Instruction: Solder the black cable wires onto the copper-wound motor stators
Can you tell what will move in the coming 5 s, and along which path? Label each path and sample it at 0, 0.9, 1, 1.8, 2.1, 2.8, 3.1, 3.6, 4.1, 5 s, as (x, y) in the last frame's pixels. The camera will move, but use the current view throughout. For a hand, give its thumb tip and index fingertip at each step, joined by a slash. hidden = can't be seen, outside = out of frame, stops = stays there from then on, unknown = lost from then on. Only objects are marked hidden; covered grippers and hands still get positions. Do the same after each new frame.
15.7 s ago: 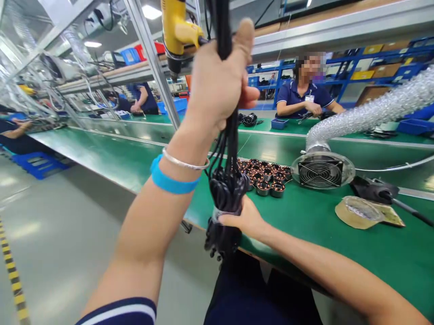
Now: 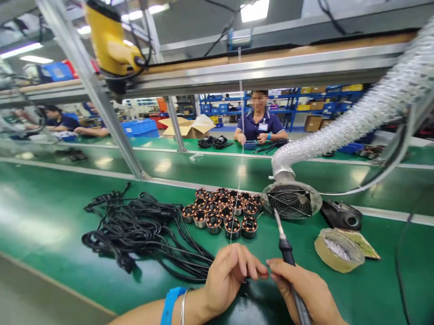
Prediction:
soldering iron: (288, 255) (290, 267) (290, 269) (323, 261) (315, 252) (309, 260) (307, 261) (306, 260) (303, 261) hidden
thin silver solder wire: (242, 153) (246, 164) (238, 166) (239, 160) (267, 166) (246, 169) (249, 171) (243, 177) (240, 179) (247, 165)
copper-wound motor stator: (233, 227) (233, 227) (233, 227) hidden hidden (287, 285) (286, 289) (282, 287) (281, 289) hidden
copper-wound motor stator: (250, 227) (250, 227) (250, 227) (248, 227) (262, 243) (264, 231) stops
left hand: (237, 248)/(247, 276) (257, 285)/(260, 263) (264, 314)/(281, 314) (246, 223)/(240, 216) (261, 243)/(257, 234) (260, 243)/(264, 252) (272, 262)/(262, 271) (283, 260)/(269, 269) (274, 273)/(261, 277) (281, 293)/(280, 306)

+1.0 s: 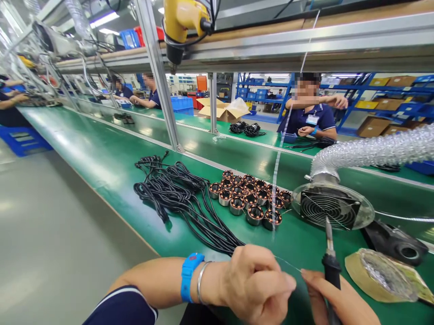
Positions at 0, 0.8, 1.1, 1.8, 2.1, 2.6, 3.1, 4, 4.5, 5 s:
soldering iron: (332, 271) (376, 278) (362, 265) (348, 271) (344, 271) (340, 270) (335, 269) hidden hidden hidden
thin silver solder wire: (279, 153) (279, 149) (312, 160) (285, 159) (290, 162) (280, 166) (278, 168) (291, 154) (259, 137) (307, 155)
copper-wound motor stator: (254, 215) hidden hidden (306, 282) (305, 285) (302, 281) (302, 282) hidden hidden hidden
copper-wound motor stator: (272, 219) (271, 218) (284, 237) (288, 226) stops
single black cable: hidden hidden hidden hidden hidden hidden hidden hidden (208, 211) (240, 253)
left hand: (283, 298)/(301, 305) (272, 213)/(265, 205) (285, 237)/(281, 226) (284, 236)/(285, 246) (294, 256)/(282, 261) (310, 260)/(289, 262) (295, 267)/(279, 266) (300, 288)/(296, 298) (213, 203)/(212, 205) (232, 242)/(230, 243)
right hand: (311, 288)/(303, 279) (335, 275)/(328, 274) (317, 269)/(318, 262) (310, 296)/(316, 276) (311, 298)/(311, 277) (308, 295)/(310, 274) (309, 297)/(309, 280) unknown

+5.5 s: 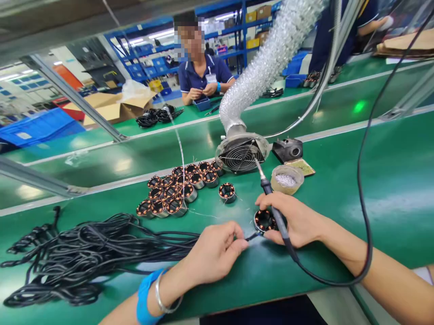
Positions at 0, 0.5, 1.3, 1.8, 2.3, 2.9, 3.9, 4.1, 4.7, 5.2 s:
soldering iron: (273, 200) (264, 204) (257, 205) (263, 194) (262, 200) (282, 201) (306, 215) (303, 216) (289, 236) (292, 231)
thin silver solder wire: (180, 149) (171, 131) (180, 134) (176, 142) (184, 139) (186, 142) (186, 147) stops
copper-wound motor stator: (265, 220) (251, 224) hidden hidden hidden (263, 217) stops
single black cable: (190, 250) (186, 243) (186, 238) (185, 236) (188, 234) (190, 234) (195, 234) stops
left hand: (247, 245)/(244, 248) (243, 219)/(242, 235) (235, 203)/(230, 218) (243, 214)/(238, 223) (246, 214)/(240, 224) (242, 209)/(239, 218) (243, 211)/(243, 221) stops
right hand: (269, 232)/(263, 213) (250, 222)/(252, 220) (244, 220)/(242, 222) (250, 206)/(246, 209) (251, 211)/(243, 210) (268, 203)/(258, 189) (283, 210)/(278, 207) (280, 211)/(275, 208) (277, 227)/(267, 222) (280, 224)/(270, 219)

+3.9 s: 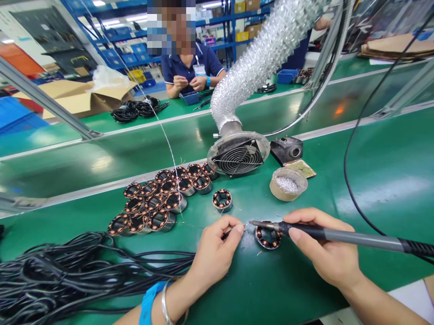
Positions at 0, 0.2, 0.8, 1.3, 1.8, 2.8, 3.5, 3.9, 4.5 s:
soldering iron: (322, 234) (318, 235) (308, 268) (313, 263) (311, 264) (316, 257) (265, 231) (269, 238) (277, 236)
thin silver solder wire: (170, 149) (171, 149) (172, 151) (173, 151) (174, 152) (173, 151) (173, 152) (183, 149) (176, 156)
right hand: (291, 226)/(286, 223) (288, 228)/(283, 224) (289, 252)/(279, 249) (293, 249)/(282, 245) (290, 249)/(279, 245) (296, 245)/(288, 237) (255, 226)/(242, 228) (261, 233)/(248, 234) (264, 230)/(255, 225)

